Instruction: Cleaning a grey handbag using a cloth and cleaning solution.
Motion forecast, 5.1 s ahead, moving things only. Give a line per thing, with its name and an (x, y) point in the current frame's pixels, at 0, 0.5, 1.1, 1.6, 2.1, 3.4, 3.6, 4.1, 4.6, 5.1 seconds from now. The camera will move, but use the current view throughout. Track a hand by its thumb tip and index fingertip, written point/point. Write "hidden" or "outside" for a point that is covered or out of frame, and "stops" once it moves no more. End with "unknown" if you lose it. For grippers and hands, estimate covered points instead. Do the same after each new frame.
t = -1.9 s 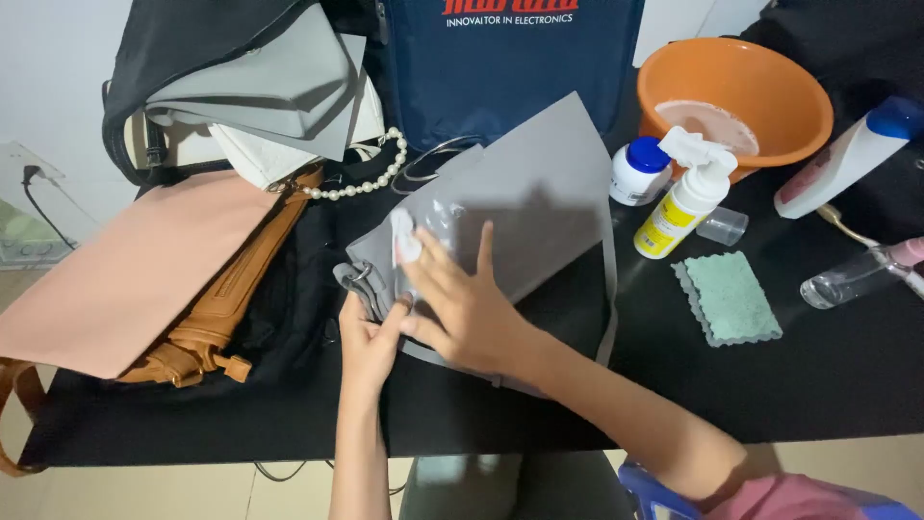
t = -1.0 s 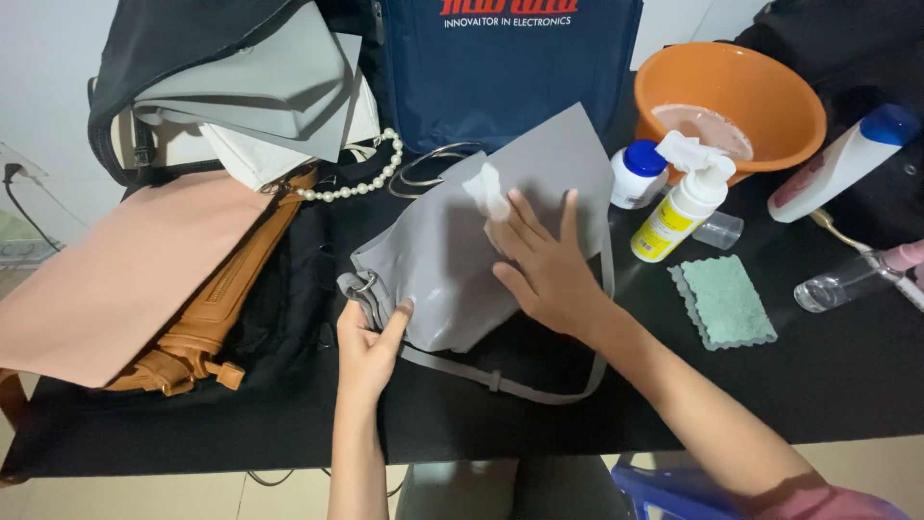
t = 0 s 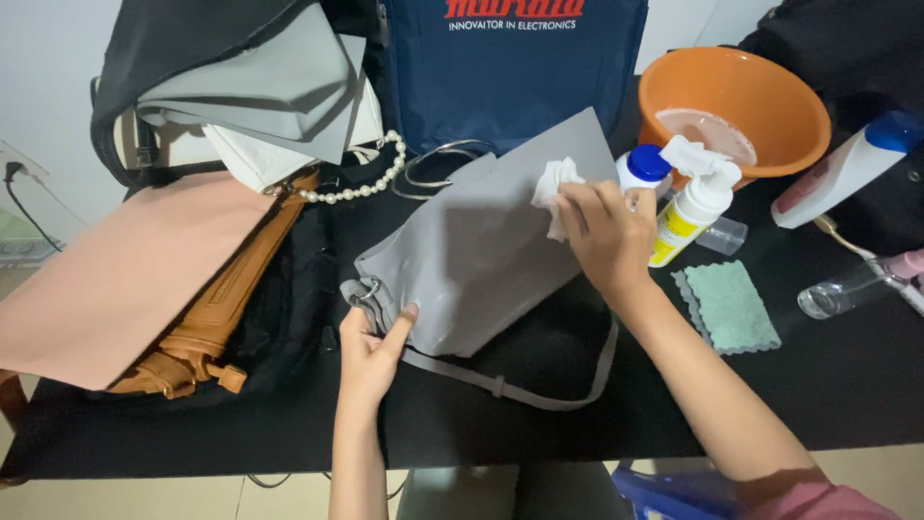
grey handbag with thin strap: (484, 238) (483, 242) (481, 240) (483, 240) (480, 238) (471, 243) (484, 229) (467, 226) stops
crumpled white wipe: (556, 188) (501, 180) (571, 145) (538, 154) (561, 203) (480, 178) (384, 244) (390, 292) (430, 313) (467, 303)
left hand: (411, 306)/(405, 285) (414, 308)/(411, 299) (409, 309)/(401, 283) (409, 308)/(397, 276) (413, 305)/(393, 266) (408, 310)/(373, 260) (405, 307)/(371, 260) (374, 310)/(364, 264) (413, 313)/(369, 269) (412, 323)/(377, 285)
right hand: (560, 195)/(571, 189) (504, 171)/(500, 167) (574, 138)/(565, 137) (543, 143)/(531, 140) (559, 200)/(555, 199) (498, 184)/(482, 179) (390, 238)/(370, 236) (395, 293)/(389, 302) (452, 314)/(443, 316) (454, 371)/(454, 336)

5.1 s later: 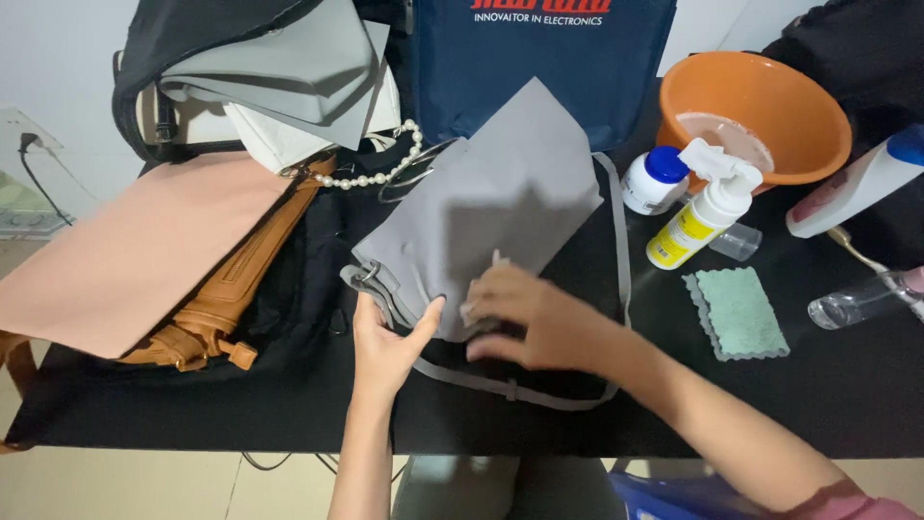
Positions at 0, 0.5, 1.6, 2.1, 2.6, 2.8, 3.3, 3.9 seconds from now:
grey handbag with thin strap: (484, 214) (503, 230) (510, 232) (511, 233) (510, 233) (509, 233) (494, 226) (502, 223)
crumpled white wipe: (484, 289) (560, 250) (577, 258) (516, 293) (478, 315) (527, 282) (554, 205) (456, 251)
left hand: (425, 308)/(392, 268) (431, 303)/(407, 261) (427, 304)/(409, 268) (422, 306)/(405, 270) (425, 296)/(412, 284) (419, 302)/(402, 266) (416, 293)/(391, 253) (416, 295)/(397, 257)
right hand: (467, 356)/(469, 322) (560, 256)/(560, 256) (565, 287)/(567, 259) (516, 341)/(509, 304) (468, 399)/(449, 348) (531, 320)/(529, 293) (528, 269)/(521, 215) (459, 316)/(450, 273)

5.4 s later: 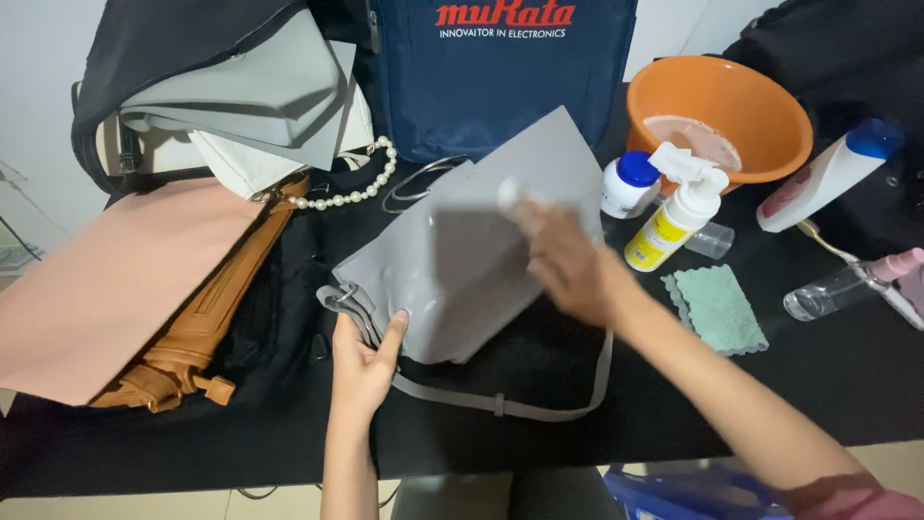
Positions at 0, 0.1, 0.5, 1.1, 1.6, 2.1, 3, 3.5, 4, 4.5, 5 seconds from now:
grey handbag with thin strap: (474, 243) (468, 241) (473, 242) (477, 243) (470, 242) (468, 247) (467, 243) (502, 231) (472, 238) (462, 240) (485, 248)
crumpled white wipe: (513, 196) (577, 153) (528, 241) (508, 271) (513, 184) (557, 160) (508, 174) (426, 196) (375, 295) (544, 178) (548, 259)
left hand: (398, 315)/(368, 272) (397, 312)/(371, 271) (398, 316)/(371, 278) (399, 321)/(379, 285) (400, 318)/(376, 281) (401, 318)/(374, 276) (401, 317)/(369, 272) (399, 319)/(378, 275) (385, 326)/(365, 274) (399, 319)/(369, 279) (405, 332)/(358, 364)
right hand: (518, 265)/(516, 223) (561, 211)/(570, 163) (466, 311)/(503, 250) (442, 344)/(492, 282) (472, 240)/(480, 192) (520, 197)/(556, 143) (474, 233)/(493, 188) (391, 266)/(417, 193) (387, 406)/(369, 305) (497, 249)/(529, 186) (470, 321)/(534, 262)

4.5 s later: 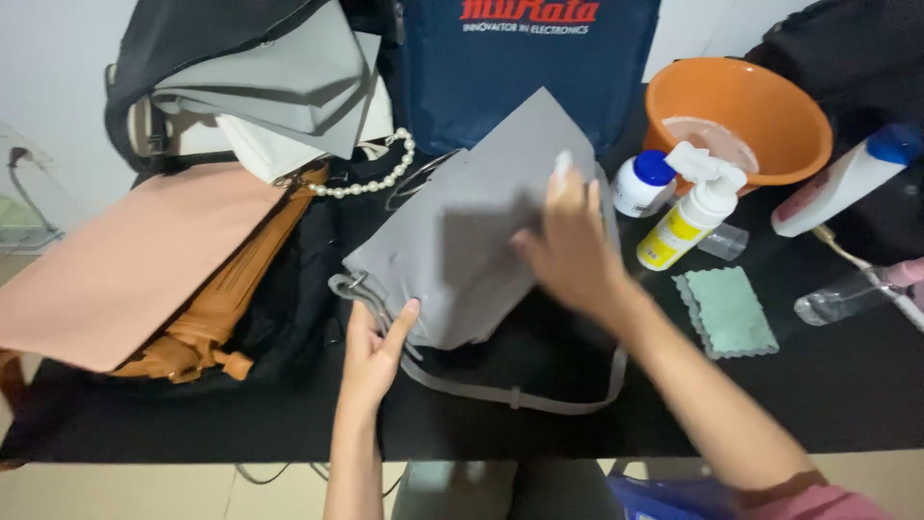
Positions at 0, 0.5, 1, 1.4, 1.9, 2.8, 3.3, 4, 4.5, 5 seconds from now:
grey handbag with thin strap: (479, 228) (501, 237) (499, 237) (497, 239) (494, 238) (495, 240) (494, 240) stops
crumpled white wipe: (563, 169) (563, 250) (493, 320) (610, 228) (547, 269) (600, 260) (454, 348) (522, 349) (533, 335) (508, 174)
left hand: (415, 302)/(387, 263) (419, 317)/(373, 346) (417, 317)/(397, 338) (423, 318)/(411, 323) (422, 318)/(416, 299) (423, 320)/(394, 345) (421, 316)/(416, 291) (422, 315)/(402, 279) stops
right hand: (513, 238)/(547, 178) (483, 309)/(549, 253) (402, 421)/(464, 326) (525, 245)/(595, 219) (457, 322)/(528, 264) (497, 272)/(569, 235) (383, 414)/(420, 357) (511, 281)/(513, 269) (562, 345)/(563, 341) (526, 192)/(522, 190)

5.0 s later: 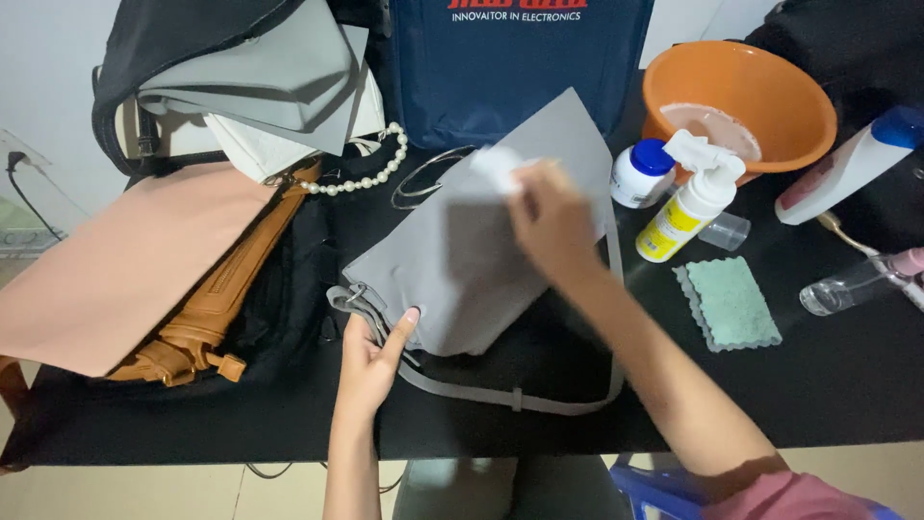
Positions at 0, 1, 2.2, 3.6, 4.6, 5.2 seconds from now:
crumpled white wipe: (498, 169) (379, 246) (418, 306) (563, 243) (471, 340) (543, 262)
left hand: (412, 310)/(391, 275) (409, 313)/(394, 279) (398, 328)/(383, 280) (430, 327)/(405, 288) (415, 304)/(408, 305) (429, 326)/(407, 300)
right hand: (518, 186)/(513, 185) (411, 265)/(392, 261) (438, 321)/(434, 329) (567, 244)/(560, 241) (481, 338)/(466, 341) (547, 263)/(541, 268)

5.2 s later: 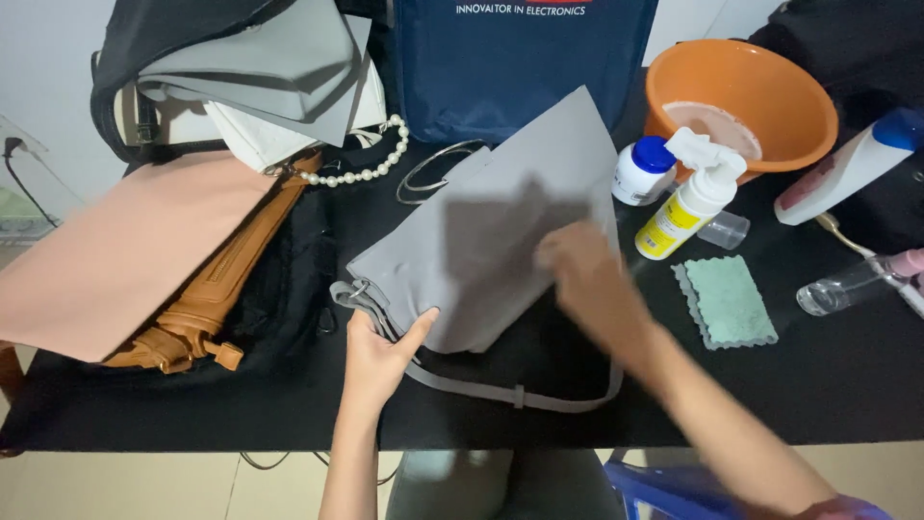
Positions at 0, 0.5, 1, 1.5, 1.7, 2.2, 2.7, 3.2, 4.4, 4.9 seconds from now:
grey handbag with thin strap: (488, 228) (488, 232) (488, 230) (489, 232) (488, 229) (477, 241) (493, 227) (487, 224) (488, 239) (478, 246)
crumpled white wipe: (543, 257) (574, 235) (458, 317) (525, 267) (455, 312) (464, 189) (371, 295) (449, 375) (591, 303) hidden
clear spray bottle with pink nozzle: (859, 283) (859, 283) (859, 283) (859, 283) (859, 283) (859, 283) (859, 283) (859, 283) (790, 263) (500, 286)
left hand: (428, 319)/(405, 292) (426, 314)/(402, 288) (423, 316)/(391, 280) (426, 313)/(391, 271) (425, 312)/(394, 274) (422, 318)/(387, 271) (417, 331)/(389, 274) (429, 331)/(400, 287) (410, 316)/(385, 277) (411, 316)/(389, 282)
right hand: (546, 258)/(540, 263) (576, 231)/(567, 233) (473, 324)/(466, 322) (532, 267)/(524, 275) (470, 327)/(465, 329) (471, 187)/(472, 179) (402, 293)/(381, 297) (466, 368)/(460, 375) (817, 264)/(799, 210) (479, 329)/(478, 211)

